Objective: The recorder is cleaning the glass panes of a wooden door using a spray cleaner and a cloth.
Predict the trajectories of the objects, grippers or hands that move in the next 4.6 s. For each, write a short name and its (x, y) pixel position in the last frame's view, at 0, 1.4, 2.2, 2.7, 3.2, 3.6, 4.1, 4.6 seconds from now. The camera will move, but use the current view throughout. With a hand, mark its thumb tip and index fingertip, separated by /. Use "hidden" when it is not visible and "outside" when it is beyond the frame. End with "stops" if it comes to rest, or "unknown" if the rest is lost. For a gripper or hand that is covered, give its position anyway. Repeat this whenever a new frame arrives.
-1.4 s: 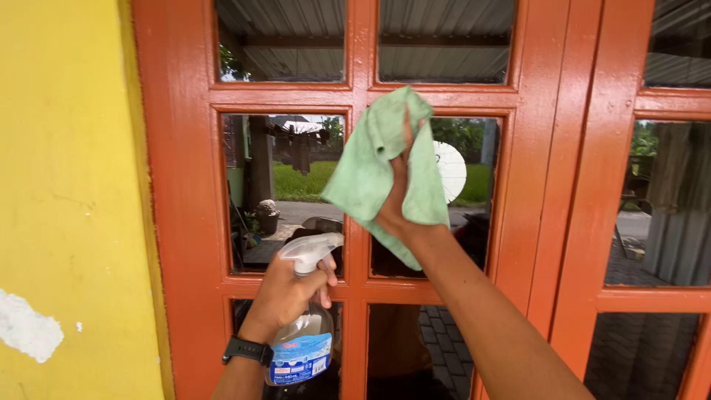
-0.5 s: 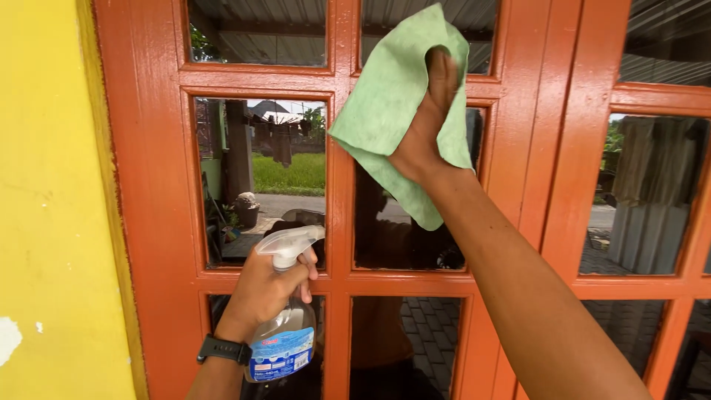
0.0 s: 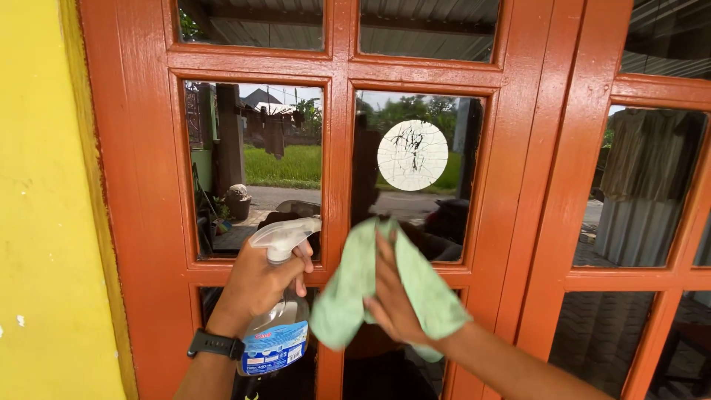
light green cloth: (380, 287) (461, 132) (441, 268) (451, 125) (403, 246) (434, 123) (378, 264) (382, 159)
right hand: (369, 301)/(365, 254) (418, 167)/(442, 118) (422, 275)/(431, 229) (402, 126)/(423, 86) (396, 261)/(396, 246) (376, 177)/(396, 107) (367, 288)/(359, 255) (378, 140)/(385, 113)

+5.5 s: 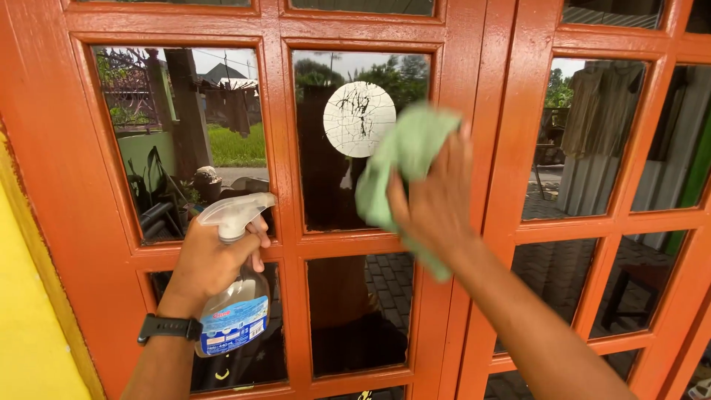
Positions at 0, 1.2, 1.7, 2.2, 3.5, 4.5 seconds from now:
light green cloth: (409, 178) (395, 109) (402, 213) (400, 103) (295, 112) (313, 89)
right hand: (393, 176)/(410, 150) (376, 125)/(404, 75) (386, 238)/(405, 212) (368, 97)/(380, 82) (275, 136)/(284, 121) (296, 96)/(306, 71)

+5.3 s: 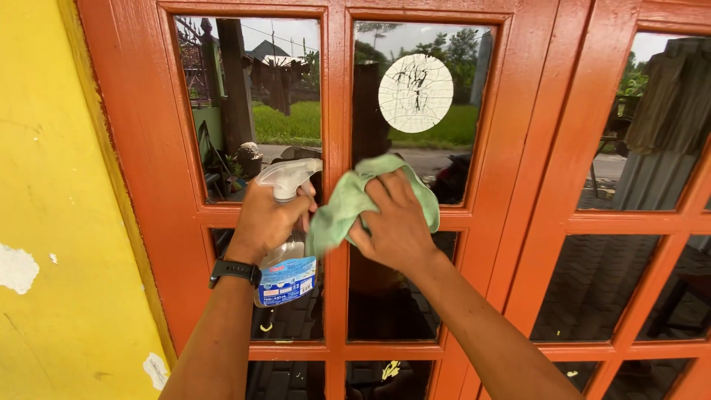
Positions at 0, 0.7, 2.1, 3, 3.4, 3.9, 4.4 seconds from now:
clear spray bottle with blue label: (286, 242) (289, 240) (295, 156) (308, 158) (305, 159) (308, 157) (316, 157)
light green cloth: (372, 203) (381, 76) (380, 88) (382, 102) (367, 203) (390, 114) (471, 89)
left hand: (308, 200)/(312, 190) (312, 199)/(323, 167) (323, 108)/(325, 81) (336, 134)/(338, 124) (336, 135)/(339, 118) (340, 137)/(343, 124) (346, 141)/(348, 123)
right hand: (355, 217)/(368, 212) (359, 98)/(366, 84) (347, 113)/(345, 81) (343, 112)/(356, 86) (348, 215)/(355, 215) (349, 119)/(354, 83) (442, 86)/(447, 70)

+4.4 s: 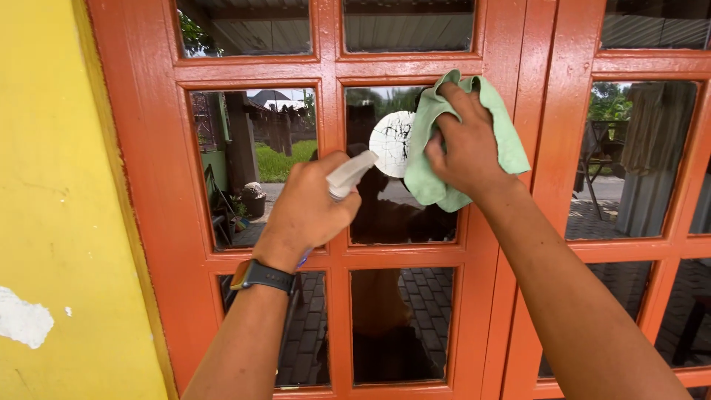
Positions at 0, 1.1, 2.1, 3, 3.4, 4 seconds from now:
light green cloth: (461, 139) (434, 113) (403, 92) (394, 94) (387, 231) (395, 107)
left hand: (354, 194)/(355, 178) (348, 188)/(357, 159) (348, 184)/(353, 160) (343, 190)/(344, 178) (345, 188)/(346, 174) (346, 188)/(348, 171)
right hand: (436, 138)/(438, 125) (410, 115)/(419, 99) (374, 103)/(395, 75) (384, 108)/(371, 79) (370, 235)/(365, 195) (375, 114)/(368, 81)

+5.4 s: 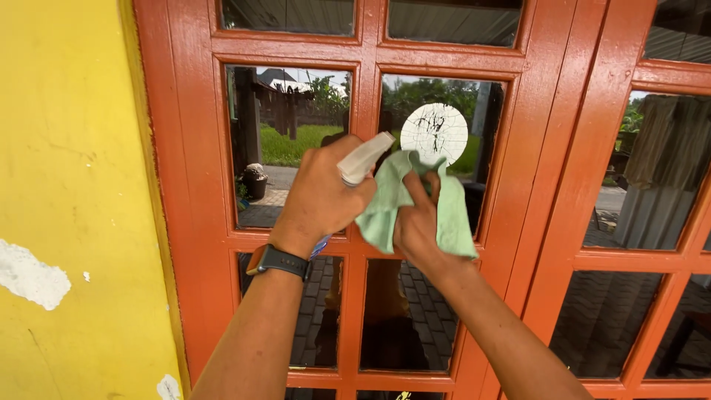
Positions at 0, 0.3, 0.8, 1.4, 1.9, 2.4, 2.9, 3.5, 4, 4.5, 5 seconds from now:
clear spray bottle with blue label: (341, 197) (342, 194) (348, 192) (338, 191) (342, 193) (340, 190) (327, 191) stops
light green cloth: (416, 206) (399, 234) (475, 87) (416, 239) (461, 134) (440, 269) (499, 142) (408, 150) (398, 260) (408, 114) (390, 256)
left hand: (368, 178)/(369, 167) (366, 181)/(367, 169) (378, 176)/(379, 161) (366, 167)/(368, 153) (370, 170)/(377, 149) (371, 168)/(380, 139) (357, 160)/(360, 143) (351, 159)/(361, 124) (351, 160)/(361, 134) (351, 161)/(366, 125) (355, 161)/(356, 151)
right hand: (404, 211)/(402, 201) (403, 237)/(406, 213) (397, 110)/(410, 66) (412, 256)/(403, 225) (440, 144)/(454, 146) (428, 285)/(441, 248) (465, 124)/(493, 95) (387, 142)/(391, 108) (380, 271)/(389, 244) (385, 120)/(393, 91) (386, 273)/(386, 247)

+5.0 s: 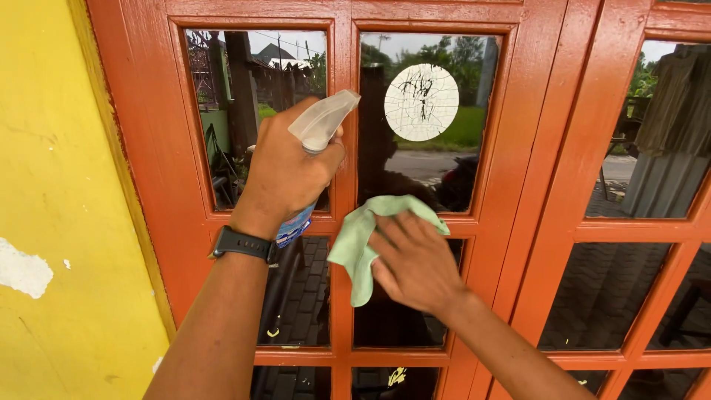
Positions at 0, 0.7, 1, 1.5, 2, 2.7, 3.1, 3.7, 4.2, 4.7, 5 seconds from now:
clear spray bottle with blue label: (307, 171) (303, 173) (311, 175) (310, 174) (316, 174) (331, 168) (326, 169) (330, 172) (325, 173) (321, 168) (318, 172)
light green cloth: (382, 239) (399, 131) (400, 251) (462, 64) (442, 217) (457, 83) (435, 207) (470, 104) (375, 114) (397, 226) (459, 51)
left hand: (336, 141)/(337, 130) (333, 141)/(341, 112) (338, 148)/(341, 136) (340, 144)/(346, 121) (344, 144)/(347, 131) (363, 144)/(372, 121) (357, 146)/(368, 115) (357, 153)/(356, 140) (348, 150)/(350, 135) (348, 143)/(348, 128) (347, 148)/(350, 127)
right hand: (378, 257)/(377, 230) (385, 150)/(381, 122) (397, 267)/(385, 230) (427, 61)/outside (423, 227)/(427, 186) (434, 74)/(452, 32) (397, 216)/(417, 175) (449, 99)/(465, 58) (350, 100)/(354, 54) (385, 225)/(400, 184) (403, 51)/outside

